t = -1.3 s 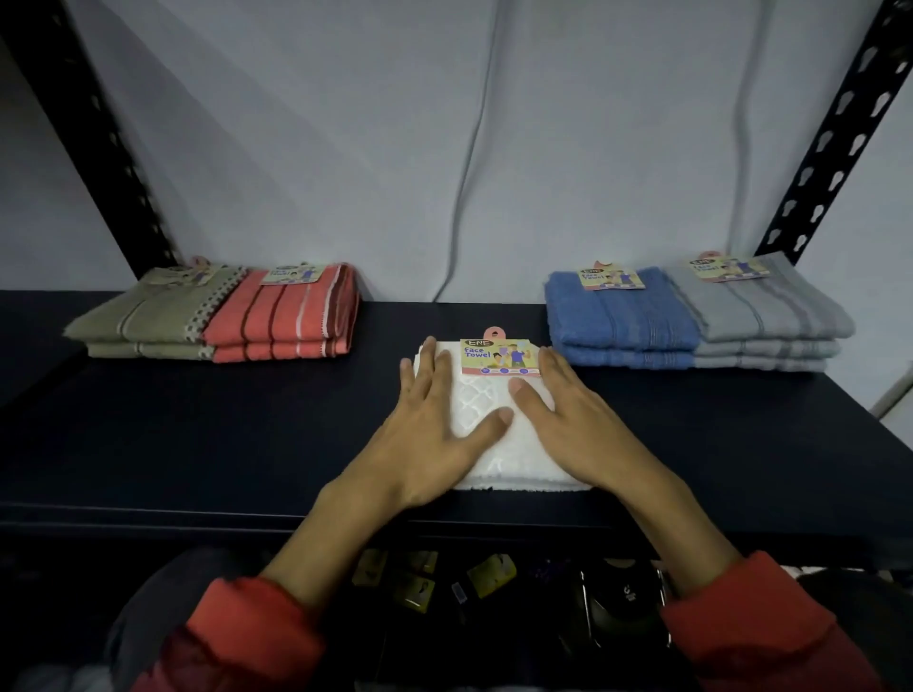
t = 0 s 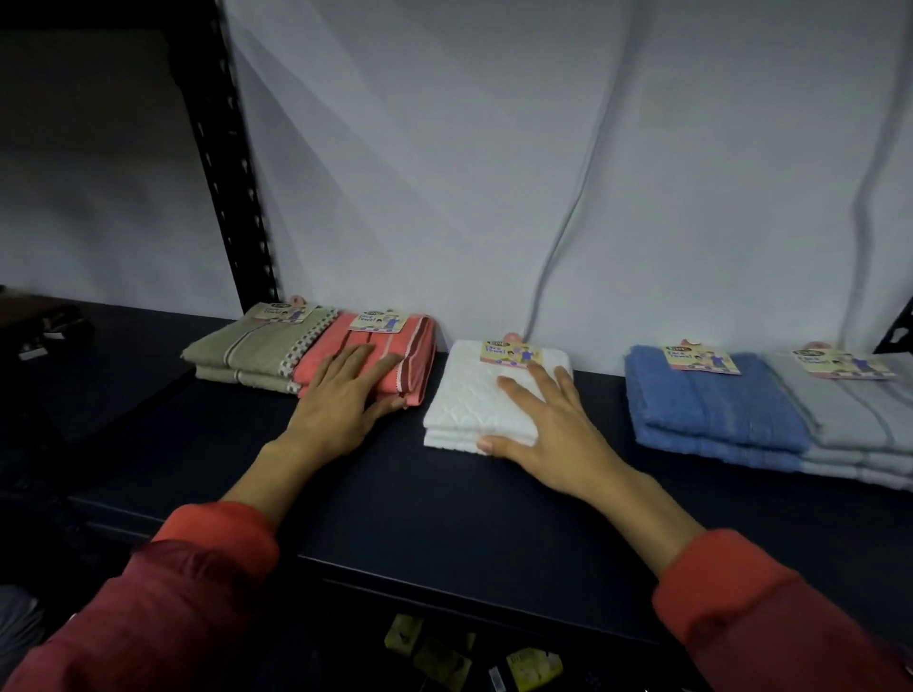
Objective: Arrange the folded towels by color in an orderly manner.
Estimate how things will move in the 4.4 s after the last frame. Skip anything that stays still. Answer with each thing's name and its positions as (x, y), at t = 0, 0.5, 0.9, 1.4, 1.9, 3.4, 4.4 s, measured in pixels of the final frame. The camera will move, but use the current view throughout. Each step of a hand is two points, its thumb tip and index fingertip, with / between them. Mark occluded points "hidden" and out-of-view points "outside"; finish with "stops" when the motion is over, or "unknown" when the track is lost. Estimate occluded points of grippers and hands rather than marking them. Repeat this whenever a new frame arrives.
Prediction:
white folded towel stack: (492, 398) (467, 377) (470, 376) stops
blue folded towel stack: (710, 405) (710, 405) (710, 405) (710, 405) (702, 422) (703, 489) (595, 389)
left hand: (404, 397)/(395, 353) (392, 373)/(394, 345) (396, 375)/(397, 349) (664, 453)/(658, 381) (655, 467)/(654, 435) (683, 472)/(636, 376) (523, 384)/(508, 350)
right hand: (481, 440)/(502, 373) (493, 348)/(514, 324) (491, 366)/(517, 339) (730, 463)/(742, 417) (753, 514)/(744, 468) (727, 487)/(760, 429) (621, 378)/(632, 352)

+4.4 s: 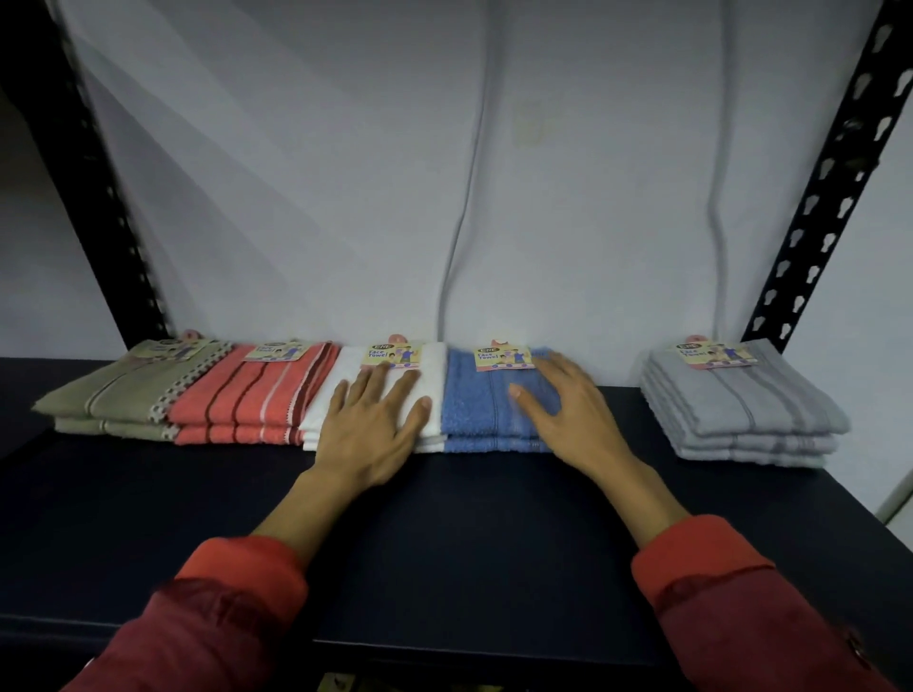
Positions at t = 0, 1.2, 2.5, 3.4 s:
gray striped folded towel stack: (739, 402) (681, 481) (680, 492) (622, 404)
left hand: (422, 402)/(414, 368) (650, 415)/(654, 429) (767, 537)/(679, 430) (562, 418)/(549, 379)
right hand: (519, 387)/(531, 359) (735, 426)/(729, 401) (781, 489)/(798, 449) (669, 388)/(689, 362)

